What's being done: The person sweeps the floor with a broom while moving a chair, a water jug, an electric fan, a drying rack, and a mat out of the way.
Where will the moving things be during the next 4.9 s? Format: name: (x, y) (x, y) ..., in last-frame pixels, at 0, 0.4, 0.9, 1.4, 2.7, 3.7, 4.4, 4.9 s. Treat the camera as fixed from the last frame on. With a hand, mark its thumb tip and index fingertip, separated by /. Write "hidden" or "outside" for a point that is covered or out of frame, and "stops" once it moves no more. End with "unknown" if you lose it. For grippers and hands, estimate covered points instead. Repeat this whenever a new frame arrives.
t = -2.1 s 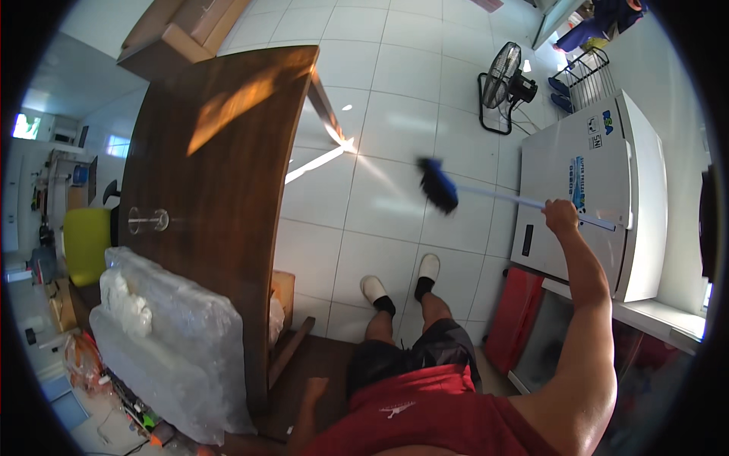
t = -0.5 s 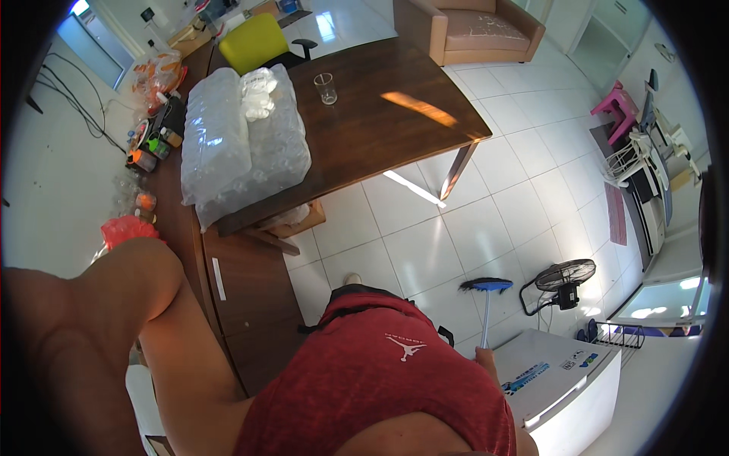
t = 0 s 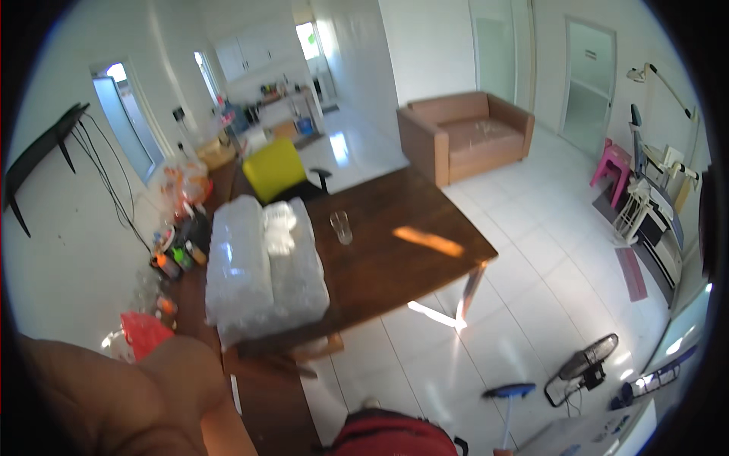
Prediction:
blue broom with long handle: (507, 420) (502, 413) (508, 414) (507, 426) (500, 394) outside outside (443, 452)
left hand: (136, 428)/(113, 368) (89, 369)/(83, 327) unknown
right hand: (493, 450)/(498, 446) (498, 449)/(501, 450) (505, 438)/(503, 441) outside (513, 429)/(515, 430) outside/(297, 454) outside (391, 445)/(387, 446)

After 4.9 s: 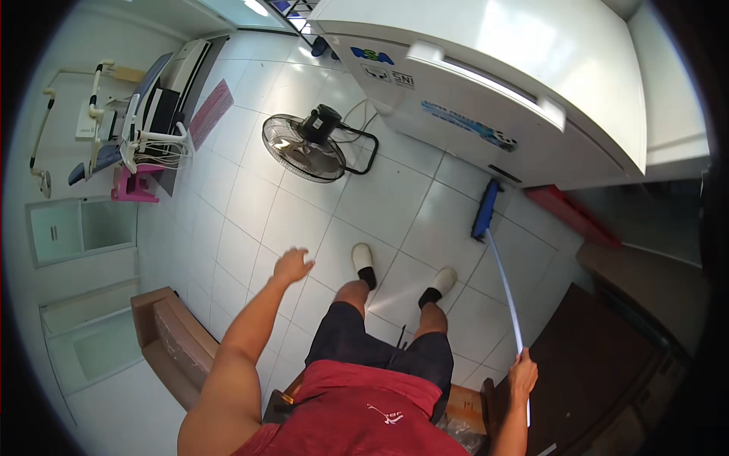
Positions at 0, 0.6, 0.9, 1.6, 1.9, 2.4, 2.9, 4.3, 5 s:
blue broom with long handle: (503, 279) (442, 275) (448, 304) (364, 208) (331, 207) (312, 210) (327, 227) (362, 239) (352, 241)
black electric floor fan: (313, 142) (311, 146) (303, 149) (250, 127) (224, 98) (222, 99) (227, 95) (231, 96) (220, 77)
left hand: (312, 263)/(306, 253) (315, 144)/(315, 141) (308, 146)/(305, 141) (221, 97)/(225, 93) (205, 84)/(208, 81) (208, 105)/(212, 101) (216, 131)/(220, 126) (268, 219)/(271, 214) (276, 217)/(279, 212)
right hand: (520, 356)/(523, 354) (426, 378)/(435, 377) (397, 394)/(393, 393) (322, 224)/(319, 224) (286, 245)/(280, 246) (259, 277)/(263, 276) (311, 281)/(318, 285) (331, 302)/(336, 306) (323, 315)/(326, 320)

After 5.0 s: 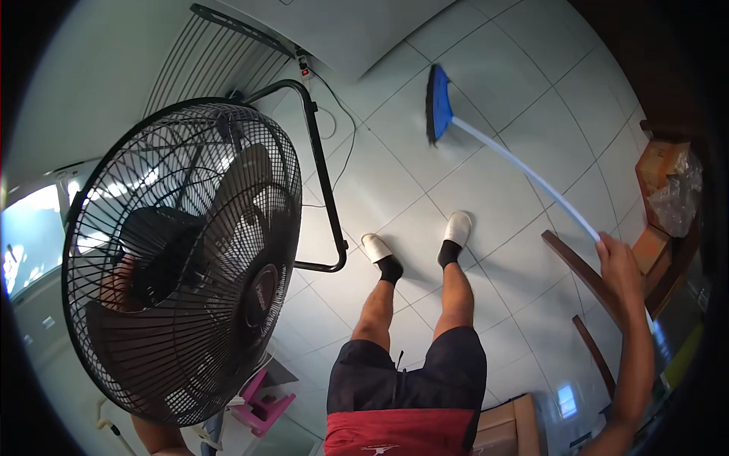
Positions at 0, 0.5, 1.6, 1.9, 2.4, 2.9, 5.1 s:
blue broom with long handle: (518, 163) (371, 243) (352, 304) (380, 309) (377, 242) (375, 269) (334, 236)
black electric floor fan: (188, 253) (57, 306) (394, 183) (447, 172) (452, 179) (444, 170) (444, 170)
left hand: (408, 273)/(403, 267) (353, 242)/(344, 243) (374, 153)/(360, 165) (442, 154)/(430, 161) (459, 166)/(449, 157) (392, 375)/(390, 376) (325, 374)/(329, 373)
right hand: (601, 240)/(601, 243) (443, 277)/(444, 272) (382, 336)/(389, 331) (402, 335)/(409, 326) (470, 340)/(474, 324) (455, 314)/(452, 303) (391, 360)/(401, 354)

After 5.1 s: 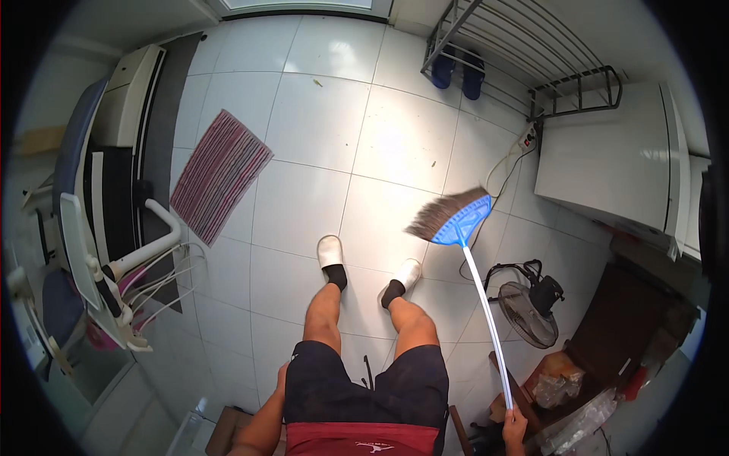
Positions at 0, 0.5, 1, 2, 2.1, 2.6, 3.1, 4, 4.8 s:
blue broom with long handle: (481, 291) (415, 196) (419, 266) (467, 221) (469, 232) (473, 253) (464, 297) (427, 264) (428, 266)
metal rack holding blue slippers: (518, 59) (518, 59) (518, 59) (518, 59) (529, 47) (499, 48) (309, 152) (259, 329) (327, 315)
left hand: (299, 367)/(300, 365) (278, 352)/(270, 352) (263, 349)/(257, 344) (516, 36)/(528, 15) (517, 42)/(524, 23) (455, 36)/(464, 13) (272, 238)/(246, 219) (287, 369)/(273, 373) (326, 248)/(319, 245)
right hand: (510, 404)/(510, 402) (449, 302)/(449, 302) (436, 370)/(439, 363) (464, 356)/(466, 351) (460, 366)/(461, 361) (457, 376)/(456, 372) (475, 400)/(477, 396) (458, 336)/(460, 335) (440, 366)/(441, 370)

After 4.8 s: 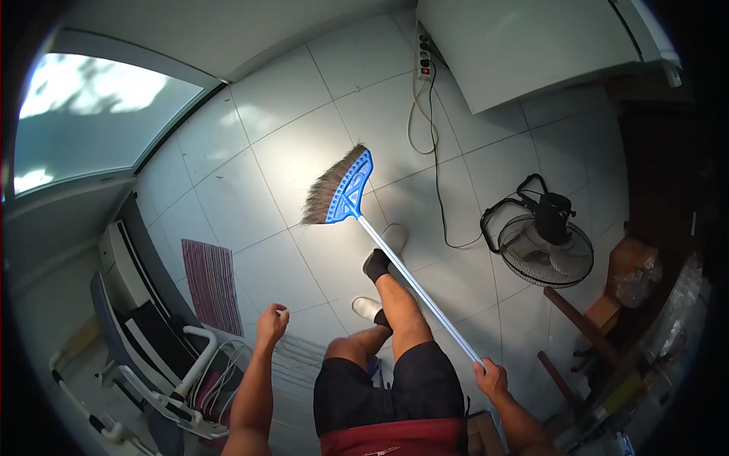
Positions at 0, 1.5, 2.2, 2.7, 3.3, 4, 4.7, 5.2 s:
blue broom with long handle: (404, 271) (342, 251) (378, 183) (363, 149) (328, 118) (397, 178) (399, 149) (342, 111)
white power strip with cord: (424, 57) (423, 56) (419, 46) (418, 49) (420, 48) (419, 50) (418, 54) (409, 63)
left hand: (289, 314)/(286, 314) (446, 6)/(438, 11) outside outside/(460, 1) outside outside/(451, 6) (454, 0)/(451, 10) (416, 159)/(420, 155)
right hand: (474, 366)/(481, 367) (257, 325)/(253, 326) (314, 248)/(313, 255) (316, 215)/(316, 225) (310, 193)/(311, 207) (413, 269)/(422, 260) (411, 235)/(417, 232) (320, 226)/(331, 220)

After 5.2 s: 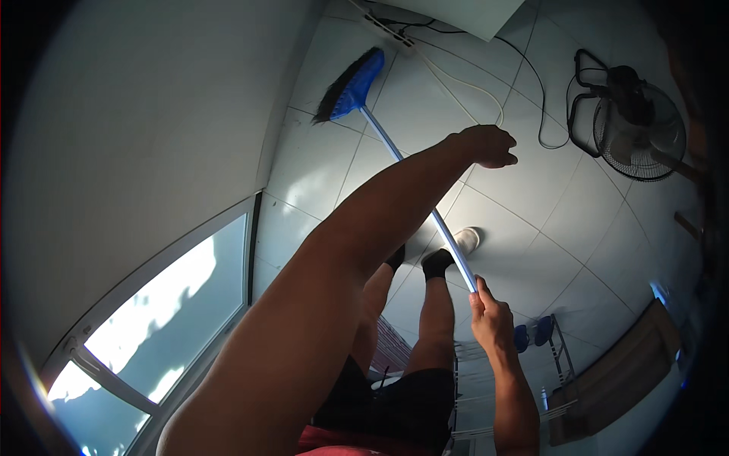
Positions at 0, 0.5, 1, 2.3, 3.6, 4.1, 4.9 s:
blue broom with long handle: (399, 157) (357, 170) (321, 75) (366, 139) (484, 138) (449, 200) (484, 245)
left hand: (512, 158)/(507, 143) (352, 228)/(359, 227) (354, 326)/(361, 325) (369, 331)/(372, 330) (370, 322)/(368, 320) (366, 312)/(365, 312) (466, 107)/(468, 94)
right hand: (475, 294)/(478, 277) (395, 293)/(400, 275) (326, 136)/(330, 137) (457, 263)/(467, 236) (551, 283)/(560, 255) (547, 352)/(554, 332) (463, 398)/(465, 399)

